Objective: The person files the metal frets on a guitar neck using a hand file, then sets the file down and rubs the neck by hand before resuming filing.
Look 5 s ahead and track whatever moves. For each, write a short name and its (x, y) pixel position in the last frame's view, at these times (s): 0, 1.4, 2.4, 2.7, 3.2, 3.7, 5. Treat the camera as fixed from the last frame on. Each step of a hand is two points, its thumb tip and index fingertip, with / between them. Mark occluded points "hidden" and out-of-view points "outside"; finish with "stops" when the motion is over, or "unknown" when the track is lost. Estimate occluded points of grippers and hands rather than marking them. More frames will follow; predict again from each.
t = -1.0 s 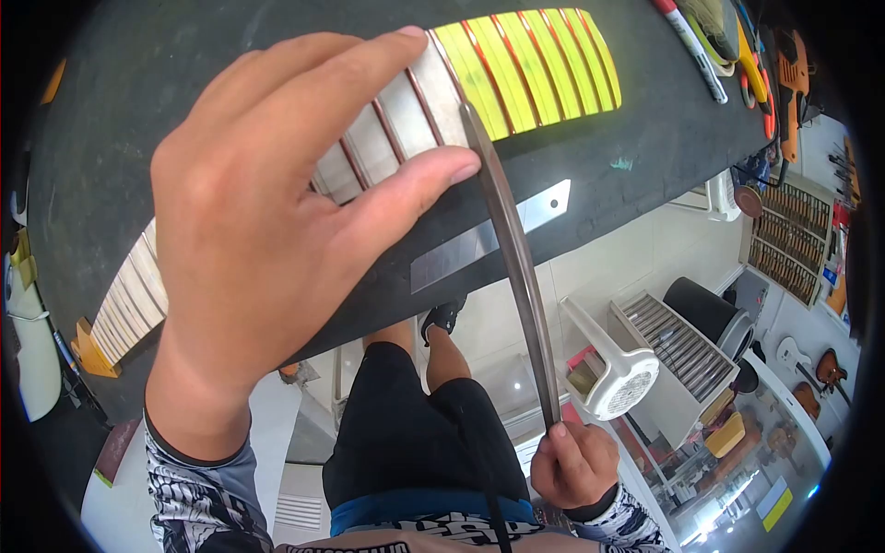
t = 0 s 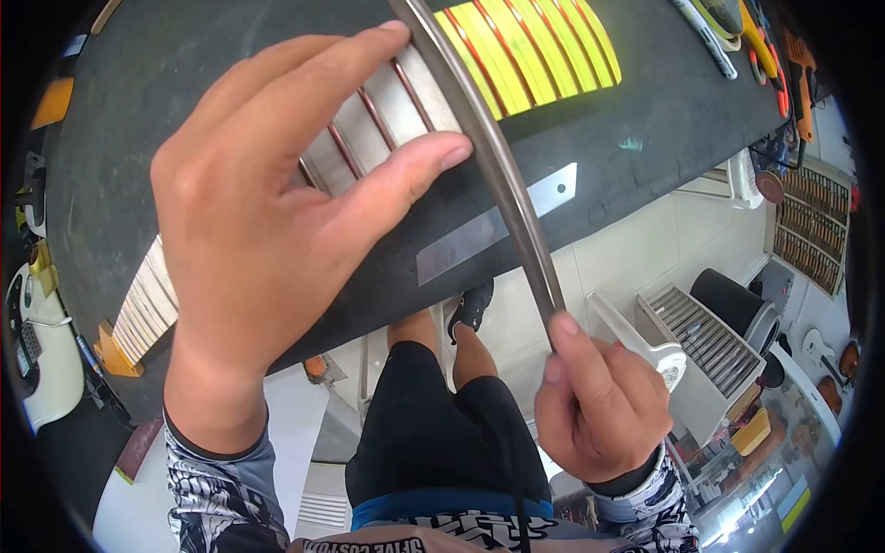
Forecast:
long metal hand file: (495, 155) (517, 210) (503, 182) (528, 254) (515, 207) (572, 153) (555, 246)
left hand: (403, 145)/(394, 40) (414, 154)/(395, 40) (430, 143)/(426, 40) (433, 146)/(435, 51) (429, 148)/(430, 56) (434, 148)/(435, 48) (422, 163)/(472, 103)
right hand: (559, 378)/(556, 325) (580, 429)/(581, 396) (571, 404)/(569, 359) (577, 437)/(582, 412) (575, 420)/(576, 385) (602, 295)/(622, 211) (588, 450)/(601, 425)

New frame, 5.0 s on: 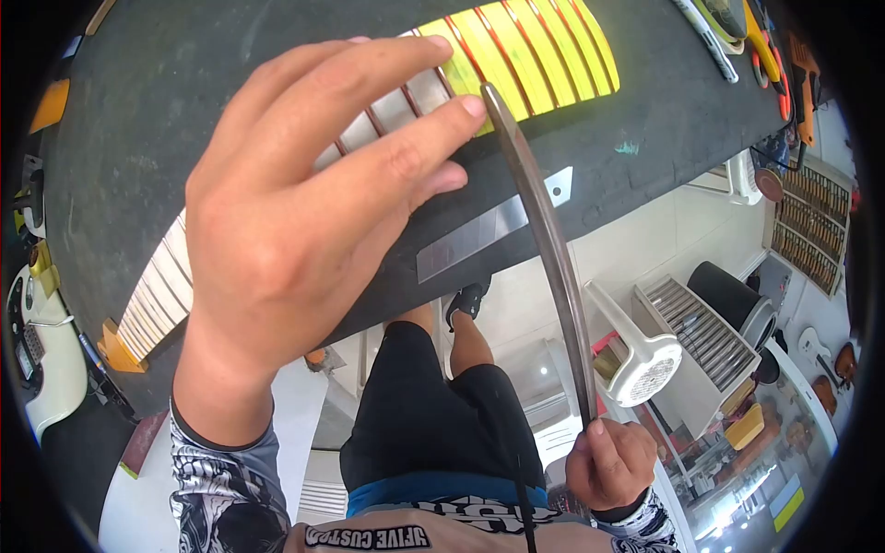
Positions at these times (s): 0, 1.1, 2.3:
long metal hand file: (550, 242) (554, 216) (561, 241)
left hand: (422, 170)/(471, 114) (422, 172)/(472, 109) (409, 178)/(444, 116)
right hand: (581, 441)/(592, 417) (576, 419)/(586, 391) (582, 427)/(590, 400)

